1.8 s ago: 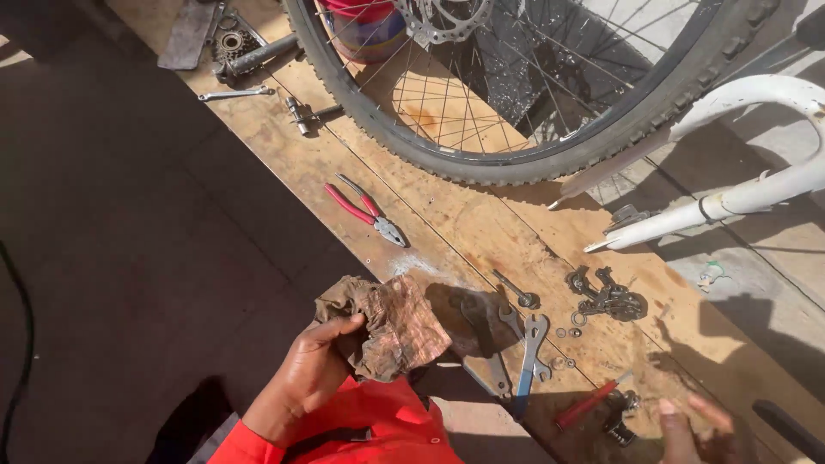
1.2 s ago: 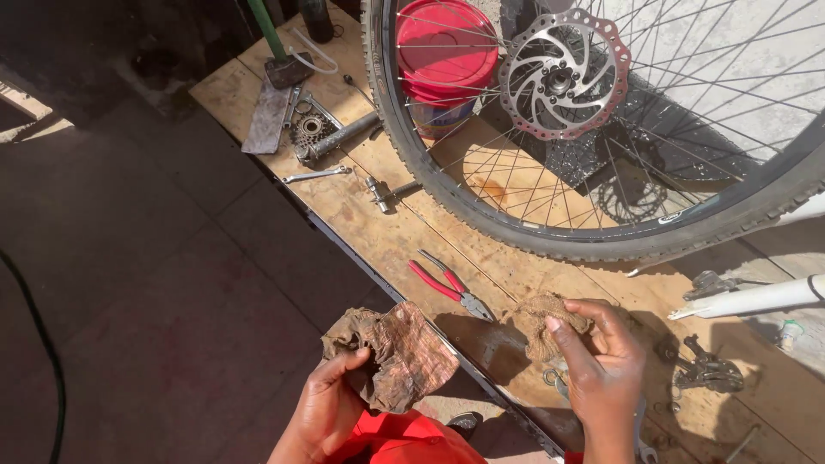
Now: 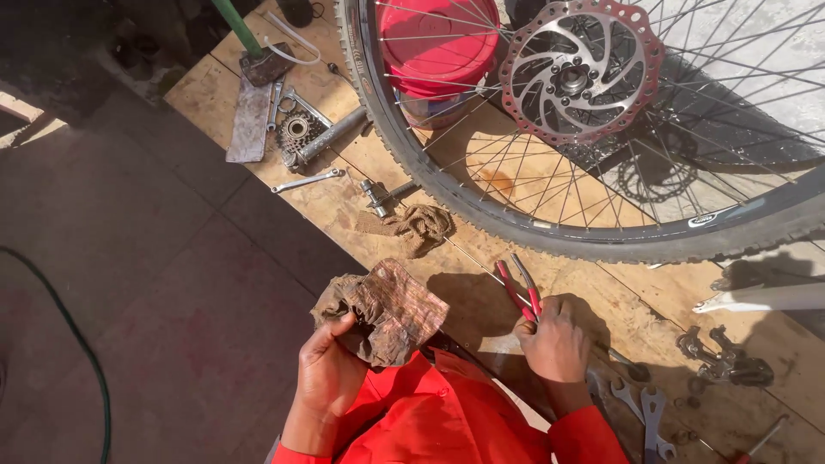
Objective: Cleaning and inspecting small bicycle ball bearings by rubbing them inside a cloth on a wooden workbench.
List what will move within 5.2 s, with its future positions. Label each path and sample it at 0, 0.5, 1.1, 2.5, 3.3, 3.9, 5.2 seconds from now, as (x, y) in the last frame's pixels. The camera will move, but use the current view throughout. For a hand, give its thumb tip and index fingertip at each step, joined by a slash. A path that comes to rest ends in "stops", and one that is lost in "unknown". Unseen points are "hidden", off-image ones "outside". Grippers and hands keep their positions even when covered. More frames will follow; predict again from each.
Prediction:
dirty brown rag: (382, 313) (385, 277) (333, 260) (362, 269) (378, 278) (439, 295) (449, 309)
tan woven cloth strip: (415, 228) (415, 228) (436, 258) (436, 257) (442, 263) (431, 250) (431, 250)
red-handled pliers: (526, 299) (558, 311) stops
small steel ball bearings: hidden (370, 282) (325, 269) hidden hidden hidden (445, 302)
left hand: (351, 318)/(353, 317) (332, 247)/(351, 244) (288, 234)/(321, 232) (319, 240)/(349, 237) (341, 246)/(368, 245) (418, 259)/(427, 276) (433, 306)/(427, 313)
right hand: (532, 322)/(548, 318) (479, 316)/(480, 316) (469, 305)/(474, 294) (473, 300)/(472, 292) (491, 319)/(498, 306) (508, 327)/(513, 313) (488, 298)/(483, 289)

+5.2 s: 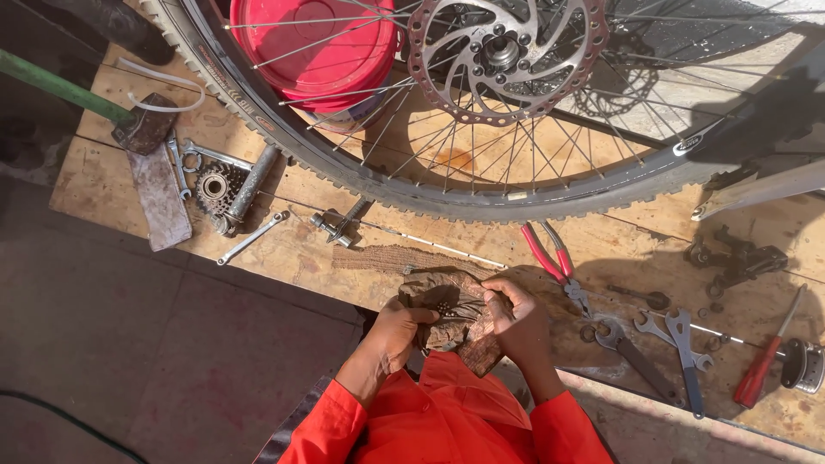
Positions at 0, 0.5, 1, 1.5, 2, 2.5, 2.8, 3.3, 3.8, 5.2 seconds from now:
dirty brown rag: (454, 316) (470, 333) stops
small steel ball bearings: (447, 311) (459, 316) (457, 306) (460, 292) (456, 289) (460, 287) (460, 288) (459, 285) (464, 288) (465, 274)
left hand: (436, 315)/(432, 324) (451, 310)/(456, 302) (428, 295)/(431, 294) (438, 278)/(437, 290) (438, 299)/(444, 300) (450, 309)/(445, 305) (456, 308)/(454, 304) (462, 301)/(464, 301) (450, 291)/(448, 299) (425, 283)/(426, 295)
right hand: (490, 296)/(481, 287) (507, 310)/(502, 319) (507, 310)/(501, 319) (502, 309)/(493, 316) (496, 311)/(501, 306) (497, 306)/(499, 303) (496, 300)/(498, 302) (492, 302)/(494, 303) (487, 298)/(486, 301) (491, 303)/(486, 306)

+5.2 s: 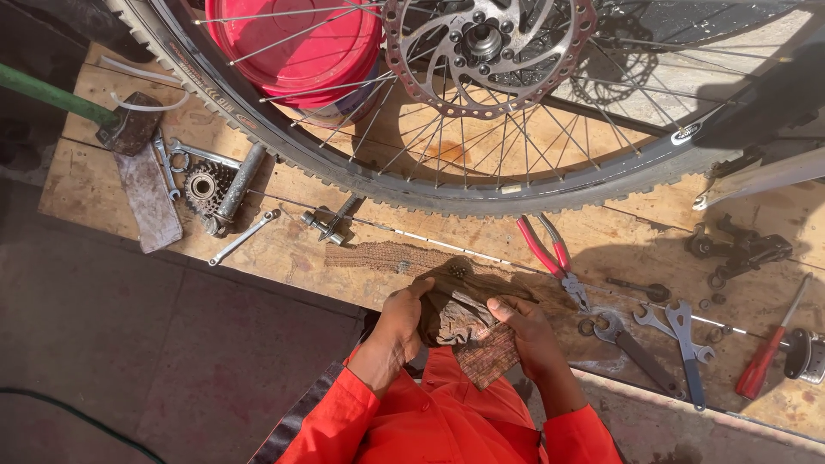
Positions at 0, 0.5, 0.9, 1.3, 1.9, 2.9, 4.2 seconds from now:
dirty brown rag: (467, 330) (484, 345) (490, 334) (507, 328) (534, 324) (468, 310) (380, 296)
left hand: (422, 282)/(423, 294) (438, 307)/(440, 299) (441, 312)/(437, 283) (490, 343)/(514, 327) (502, 353)/(503, 330) (421, 314)/(412, 314) (304, 316)/(315, 271)
right hand: (487, 303)/(482, 306) (519, 325)/(506, 317) (539, 347)/(534, 329) (560, 335)/(532, 318) (551, 352)/(537, 305) (540, 328)/(548, 299) (339, 310)/(334, 284)

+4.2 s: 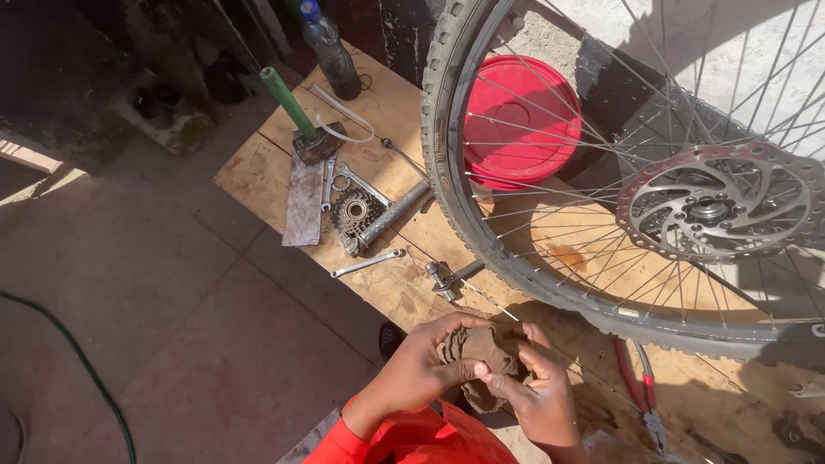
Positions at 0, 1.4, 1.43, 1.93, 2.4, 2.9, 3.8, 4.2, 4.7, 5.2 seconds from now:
dirty brown rag: (480, 361) (377, 126) stops
stained white cloth: (304, 201) (304, 201) (304, 201) (281, 184) (287, 145) (441, 343) outside (602, 455) (552, 437) (549, 429)
left hand: (491, 366)/(495, 329) (313, 200)/(299, 206) (308, 196)/(298, 204) (259, 156)/(262, 168) (259, 118)/(253, 130) (436, 316)/(441, 331) outside (596, 450)/outside (548, 402)/(568, 411) (552, 396)/(568, 392)
right hand: (482, 367)/(483, 341) (484, 349)/(493, 334) (484, 349)/(493, 334) unknown

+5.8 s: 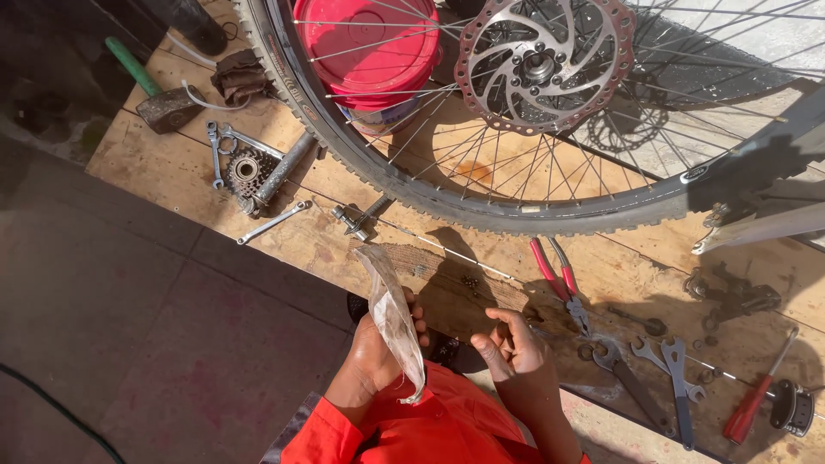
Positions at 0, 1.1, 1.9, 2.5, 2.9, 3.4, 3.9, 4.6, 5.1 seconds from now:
stained white cloth: (393, 320) (399, 293) (400, 292) (427, 301) (439, 300) (443, 306) (448, 306) (444, 303) (444, 298)
small steel ball bearings: (470, 282) hidden hidden (492, 300) (463, 309) (459, 286) (460, 284) (457, 290) (458, 314)
left hand: (399, 294)/(411, 302) (408, 266)/(422, 266) (410, 268)/(423, 266) (420, 273)/(423, 277) (426, 273)/(426, 281) (429, 276)/(431, 286) (431, 274)/(438, 285) (418, 277)/(435, 269) (416, 271)/(427, 268)
right hand: (478, 338)/(487, 318) (482, 304)/(464, 293) (482, 298)/(476, 297) (492, 294)/(492, 282) (470, 311)/(465, 300) (456, 288)/(457, 271) (460, 285)/(461, 271) (463, 291)/(460, 282) (462, 311)/(456, 304)

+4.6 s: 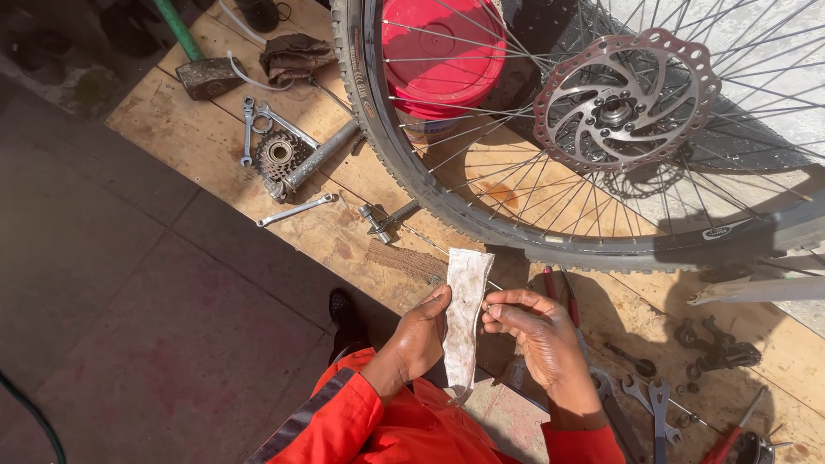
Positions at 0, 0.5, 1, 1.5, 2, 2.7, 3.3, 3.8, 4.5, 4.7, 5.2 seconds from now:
stained white cloth: (464, 317) (464, 312) (469, 310) (475, 300) (466, 297) (455, 290) (455, 286) (463, 278) (459, 292) (460, 295) (460, 286)
small steel ball bearings: (485, 307) (481, 331) (481, 327) hidden hidden hidden (457, 305) hidden hidden hidden hidden
left hand: (447, 289)/(455, 282) (445, 282)/(446, 280) (453, 281)/(470, 283) (462, 276)/(467, 283) (460, 289)/(467, 284) (442, 273)/(444, 275) (446, 268)/(459, 274) (451, 275)/(457, 271) (461, 274)/(439, 291) (461, 280)/(441, 292) (461, 281)/(459, 286)
right hand: (494, 310)/(490, 300) (489, 329)/(482, 320) (485, 324)/(481, 315) (470, 319)/(470, 309) (463, 305)/(457, 301) (475, 298)/(458, 283) (465, 310)/(464, 301) (464, 313)/(471, 309) (469, 327)/(475, 314) (465, 331)/(479, 313) (462, 339)/(464, 315)

